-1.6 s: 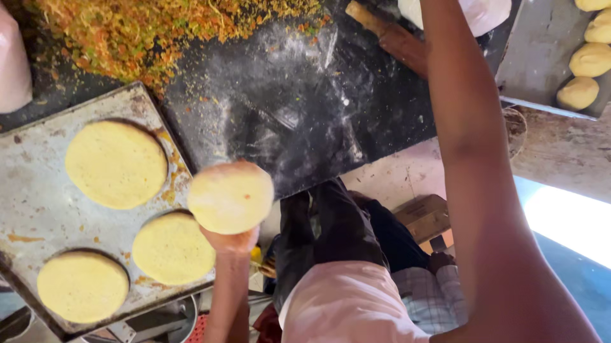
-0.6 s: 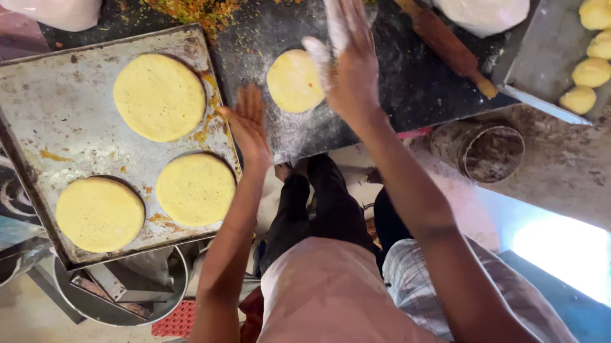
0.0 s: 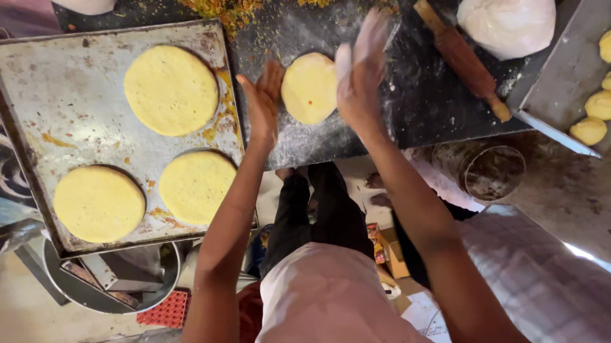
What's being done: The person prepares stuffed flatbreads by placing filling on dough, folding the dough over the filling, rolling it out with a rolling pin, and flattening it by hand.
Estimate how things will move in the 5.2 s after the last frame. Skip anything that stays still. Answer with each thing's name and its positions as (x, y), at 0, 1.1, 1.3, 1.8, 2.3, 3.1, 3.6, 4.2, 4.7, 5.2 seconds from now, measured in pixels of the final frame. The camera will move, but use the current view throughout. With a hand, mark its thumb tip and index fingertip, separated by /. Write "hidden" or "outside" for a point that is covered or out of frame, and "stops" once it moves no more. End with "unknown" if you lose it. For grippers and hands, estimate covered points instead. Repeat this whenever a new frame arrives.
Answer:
stuffed yellow flatbread: (310, 89) (310, 106) (309, 94) (303, 120) (309, 107) (307, 112) (310, 112) (312, 99) (307, 100) (309, 105)
left hand: (244, 83)/(271, 67) (247, 132)/(262, 102) (247, 131)/(264, 103) (233, 121)/(266, 102) (238, 133)/(269, 118) (236, 123)/(266, 99) (234, 103)/(256, 77) (242, 129)/(258, 99) (250, 147)/(261, 119) (228, 96)/(258, 74)
right hand: (337, 57)/(366, 28) (285, 65)/(311, 31) (322, 58)/(314, 28) (282, 63)/(310, 24) (270, 61)/(284, 19) (280, 78)/(300, 34) (337, 86)/(336, 65) (292, 62)/(316, 15) (258, 74)/(268, 34) (329, 54)/(341, 16)

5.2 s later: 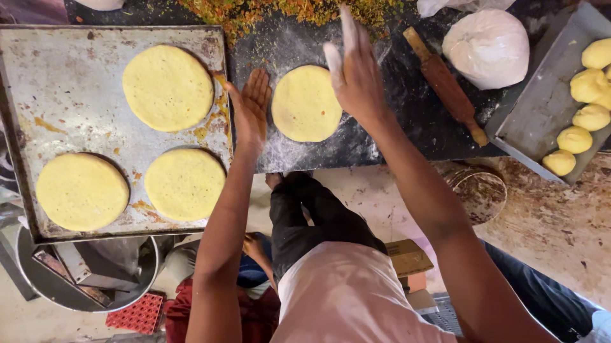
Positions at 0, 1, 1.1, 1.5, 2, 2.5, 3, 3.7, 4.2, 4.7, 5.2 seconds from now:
stuffed yellow flatbread: (306, 104) (308, 89) (310, 95) (306, 98) (308, 107) (310, 110) (307, 112) (308, 115) (303, 113) (303, 110) (276, 185)
left hand: (226, 87)/(258, 71) (235, 119)/(254, 87) (249, 132)/(259, 99) (261, 142)/(261, 111) (241, 130)/(253, 99) (237, 133)/(256, 105) (244, 49)/(278, 44) (240, 166)/(253, 134) (248, 167)/(258, 139) (282, 169)/(257, 173) (265, 209)/(262, 194)
right hand: (330, 58)/(345, 25) (315, 55)/(332, 46) (299, 57)/(322, 22) (321, 77)/(325, 57) (292, 57)/(316, 23) (272, 83)/(282, 49) (297, 57)/(316, 25) (259, 83)/(269, 47) (288, 107)/(309, 74) (303, 95)/(309, 85) (275, 181)/(266, 169)

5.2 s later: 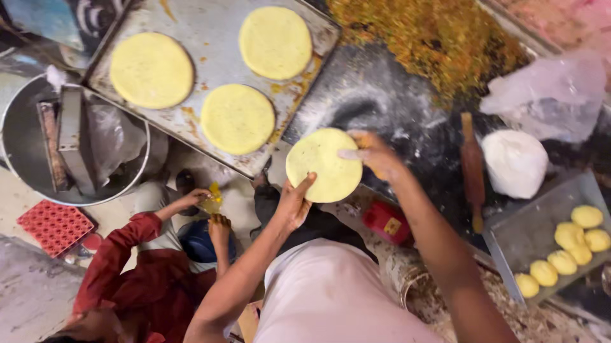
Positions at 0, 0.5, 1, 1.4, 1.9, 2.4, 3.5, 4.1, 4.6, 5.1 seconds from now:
stuffed yellow flatbread: (324, 165) outside outside outside outside outside outside outside hidden hidden
wooden rolling pin: (473, 173) (473, 173) (473, 173) (473, 173) (473, 173) (447, 177) (342, 94) (344, 100) (350, 127) (361, 127)
yellow dough piece: (526, 285) (526, 285) (526, 285) (526, 285) (526, 285) (497, 285) (393, 132) (366, 132) (363, 137) (363, 137)
left hand: (312, 173)/(312, 163) (144, 6)/outside (197, 62)/(189, 36) (306, 111)/(310, 82) (322, 134)/(325, 114) (448, 183)/(474, 173) (346, 106)/(333, 88) (344, 111)/(335, 91) (341, 132)/(345, 113) (379, 104)/(377, 83)
right hand: (338, 155)/(333, 143) outside (310, 124)/(326, 99) (307, 108)/(316, 75) (379, 131)/(387, 115) (486, 279)/(516, 298) (402, 147)/(409, 123) (330, 143)/(371, 124) (384, 136)/(389, 131) (410, 130)/(409, 135)

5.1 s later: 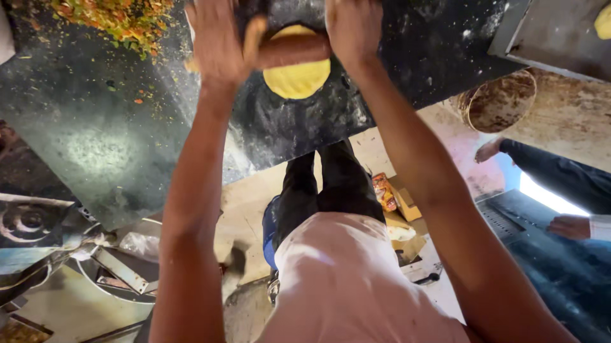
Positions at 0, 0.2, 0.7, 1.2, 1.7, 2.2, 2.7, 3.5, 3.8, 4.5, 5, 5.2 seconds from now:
wooden rolling pin: (284, 50) (283, 64) (205, 112) (99, 159) (217, 123) (269, 73) (238, 83) (258, 129) (236, 44) (240, 66) (291, 150) (289, 155)
yellow dough piece: (296, 63) (296, 63) (285, 53) (207, 81) (268, 106) (268, 106) (268, 106) (218, 69) (228, 42) (228, 42) (246, 61) (239, 72)
left hand: (264, 24)/outside (286, 86)/(247, 51) (211, 146)/(183, 138) (132, 186)/(113, 187) (219, 153)/(189, 140) (234, 35)/(208, 20) (238, 107)/(201, 82) (247, 151)/(221, 133) (216, 61)/(187, 30) (232, 90)/(201, 46) (265, 171)/(264, 146) (271, 181)/(264, 154)
right hand: outside/(337, 2) (336, 30)/(335, 19) (281, 8)/outside (230, 111)/(215, 113) (317, 61)/(318, 44) (299, 6)/outside (277, 44)/(276, 28) (262, 50)/(261, 28) outside (290, 29)/(288, 19) (238, 28)/(240, 10) (233, 46)/(239, 30)

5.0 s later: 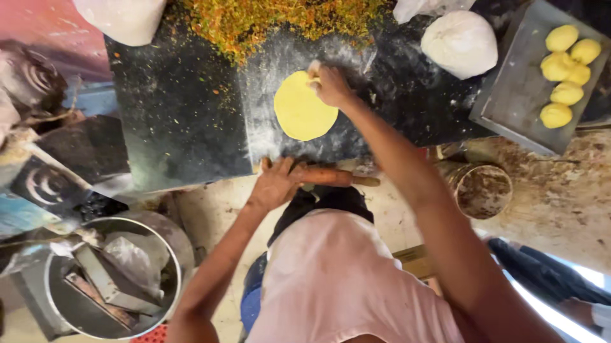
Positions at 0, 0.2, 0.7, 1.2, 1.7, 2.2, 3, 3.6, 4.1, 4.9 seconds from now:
wooden rolling pin: (318, 175) (316, 178) (320, 106) (308, 127) (295, 149) (280, 198) (255, 193) (293, 213) (292, 190) (309, 46)
yellow dough piece: (305, 106) (303, 106) (316, 93) (316, 93) (303, 142) (340, 107) (315, 129) (327, 152) (295, 125) (297, 99)
left hand: (295, 185)/(301, 164) (299, 193)/(299, 169) (304, 115)/(290, 95) unknown
right hand: (306, 87)/(311, 76) (305, 90)/(311, 83) (355, 83)/(358, 84) unknown

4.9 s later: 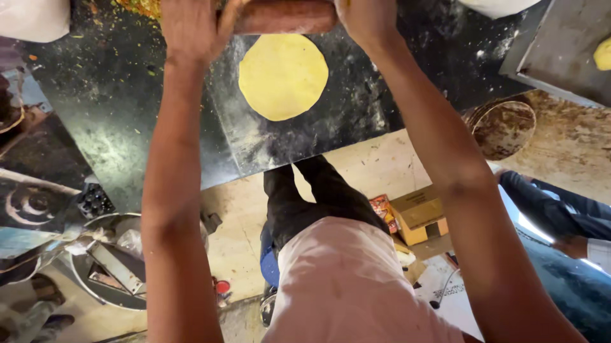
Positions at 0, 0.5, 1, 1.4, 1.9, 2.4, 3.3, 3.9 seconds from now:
wooden rolling pin: (279, 17) (273, 148) (281, 223) (262, 196) (274, 73) (281, 103) (255, 38) (278, 154)
yellow dough piece: (284, 75) (284, 75) (264, 123) (256, 95) (275, 97) stops
left hand: (247, 20)/(221, 2) (260, 147)/(231, 114) (256, 210)/(249, 190) (244, 190)/(229, 172) (230, 47)/(222, 42) (259, 90)/(237, 79) (242, 40)/(225, 24) (229, 133)/(206, 106)
right hand: outside (324, 129)/(324, 123) (260, 93)/(258, 80) (303, 95)/(305, 75) unknown

